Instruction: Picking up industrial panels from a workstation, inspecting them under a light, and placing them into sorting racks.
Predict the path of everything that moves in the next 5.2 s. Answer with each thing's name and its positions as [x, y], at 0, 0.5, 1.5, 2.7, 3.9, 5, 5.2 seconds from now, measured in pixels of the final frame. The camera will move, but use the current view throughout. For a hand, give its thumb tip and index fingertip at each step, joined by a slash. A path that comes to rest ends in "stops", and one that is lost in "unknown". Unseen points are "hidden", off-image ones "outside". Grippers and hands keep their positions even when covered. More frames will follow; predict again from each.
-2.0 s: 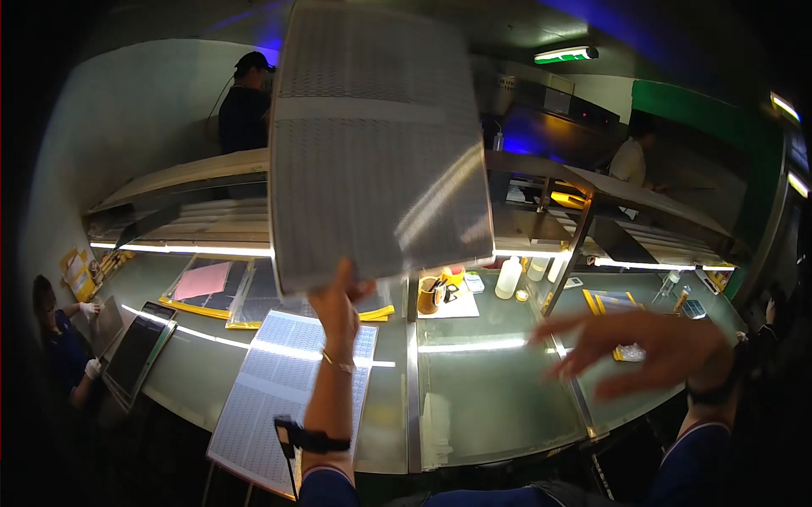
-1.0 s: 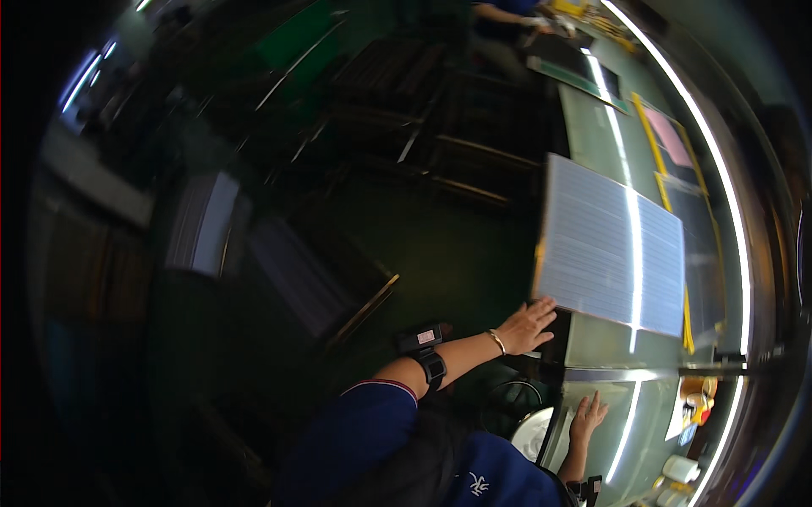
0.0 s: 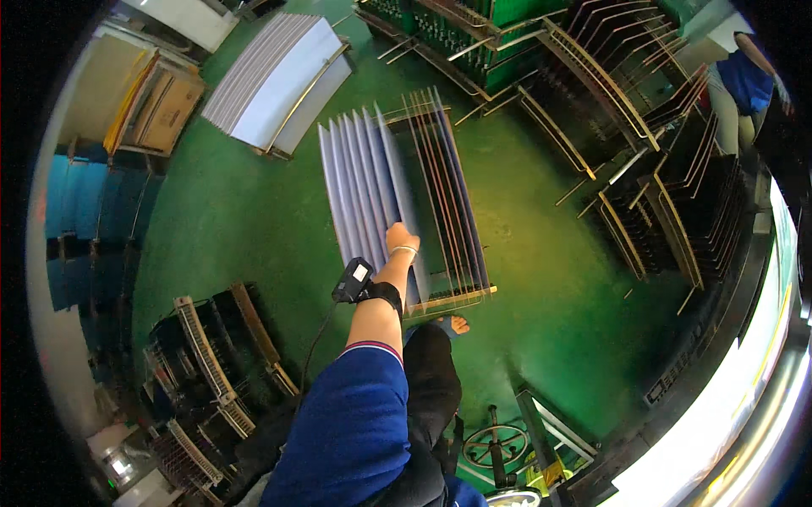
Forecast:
pale blue copper-edged panel: [400, 196] [335, 367] outside outside outside outside outside
left hand: [410, 233]/[406, 233] [274, 343]/[289, 333] outside [579, 487]/[573, 479] [616, 503]/[623, 498] [615, 472]/[612, 476] [650, 461]/[651, 465]
right hand: [544, 506]/outside [555, 494]/[571, 498] outside outside outside [606, 487]/[637, 475] [614, 481]/[636, 470]

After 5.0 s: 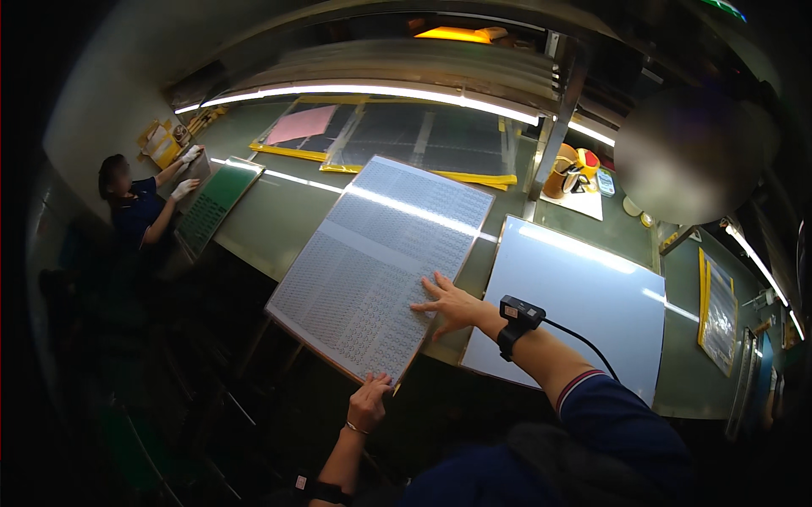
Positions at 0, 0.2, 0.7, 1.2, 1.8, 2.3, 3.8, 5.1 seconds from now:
clear circuit-pattern film: [378, 266] [368, 276] [351, 193] [354, 270] [437, 336] [549, 322] [564, 332] [556, 315]
left hand: [380, 387]/[386, 388] [350, 371]/[351, 369] [428, 311]/[416, 290] [406, 336]/[392, 316] [318, 422]/[316, 406] [428, 358]/[429, 322] [445, 371]/[469, 334] [440, 374]/[448, 349]
right hand: [433, 340]/[412, 310] [425, 336]/[406, 316] [382, 200]/[368, 205] [451, 367]/[413, 360] [526, 417]/[545, 404] [632, 401]/[636, 392] [660, 371]/[664, 357] [641, 291]/[654, 283]

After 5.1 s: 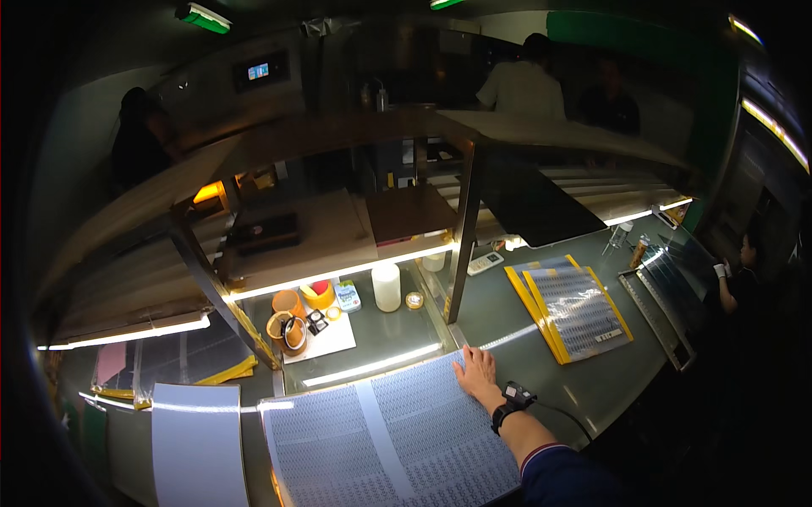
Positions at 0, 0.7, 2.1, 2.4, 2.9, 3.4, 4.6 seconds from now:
left hand: outside [277, 412]/[263, 399] outside outside [295, 500]/[291, 500] outside outside
right hand: [455, 365]/[467, 345] [527, 472]/[535, 446] [524, 468]/[534, 450] [447, 504]/[445, 482] outside/[410, 493] outside/[415, 498] [430, 502]/[435, 473]

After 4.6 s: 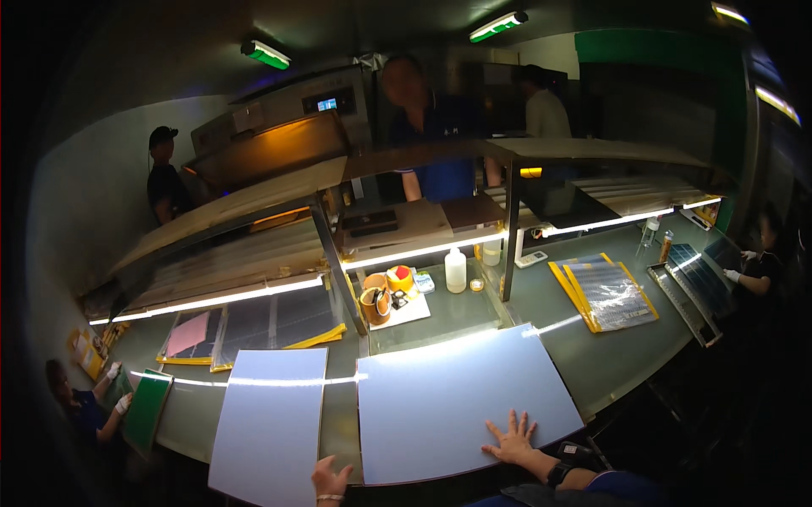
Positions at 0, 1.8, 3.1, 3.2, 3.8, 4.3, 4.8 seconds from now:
pale blue copper-edged panel: [269, 425] [303, 443] [382, 385] [371, 384] [325, 432] [322, 431] [328, 437]
clear circuit-pattern film: hidden [318, 453] [405, 393] [394, 391] [328, 436] [328, 438] [337, 446]
left hand: [348, 472]/[338, 464] outside [405, 454]/[414, 455] [397, 454]/[406, 455] [369, 503]/[377, 502] [371, 498]/[378, 498] outside
right hand: [481, 449]/[489, 424] [513, 409]/[517, 385] [630, 432]/[653, 405] [755, 367]/[776, 361] [545, 485]/[548, 466] outside outside

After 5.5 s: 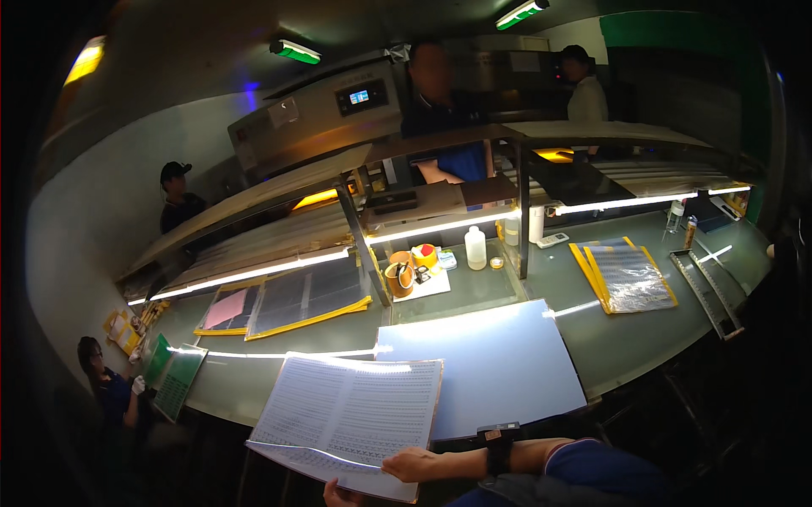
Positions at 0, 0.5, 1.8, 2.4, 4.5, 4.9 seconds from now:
pale blue copper-edged panel: [353, 418] [356, 425] [320, 474] hidden outside outside
clear circuit-pattern film: [353, 413] [355, 420] [382, 372] [393, 411] [382, 385] [398, 367]
left hand: [337, 481]/[341, 479] [332, 480]/[335, 473] outside unknown
right hand: [383, 471]/[395, 471] [388, 475]/[397, 475] [459, 342]/[458, 346] [449, 375]/[453, 379] [430, 347]/[437, 343] [451, 332]/[456, 332]

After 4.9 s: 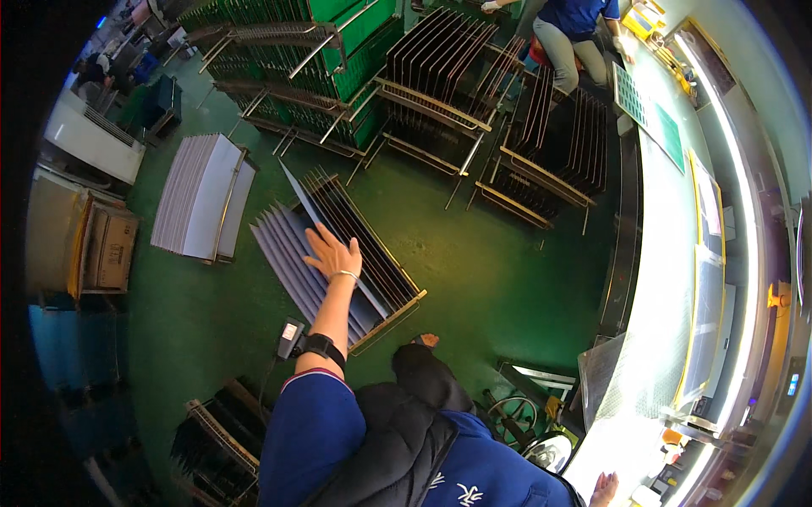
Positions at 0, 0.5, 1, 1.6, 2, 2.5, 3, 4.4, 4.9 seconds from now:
clear circuit-pattern film: [615, 399] [602, 396] [622, 376] outside outside outside [560, 482] [564, 472] [580, 485]
left hand: [350, 241]/[310, 231] [356, 291]/[343, 299] [532, 348]/[553, 316] [605, 444]/[653, 427] [627, 499]/[630, 494] [577, 442]/[573, 436] [578, 437]/[594, 423] [574, 413]/[590, 426] [577, 395]/[594, 409]
right hand: [618, 467]/[613, 466] [614, 471]/[611, 469] [643, 449]/[640, 447] outside unknown

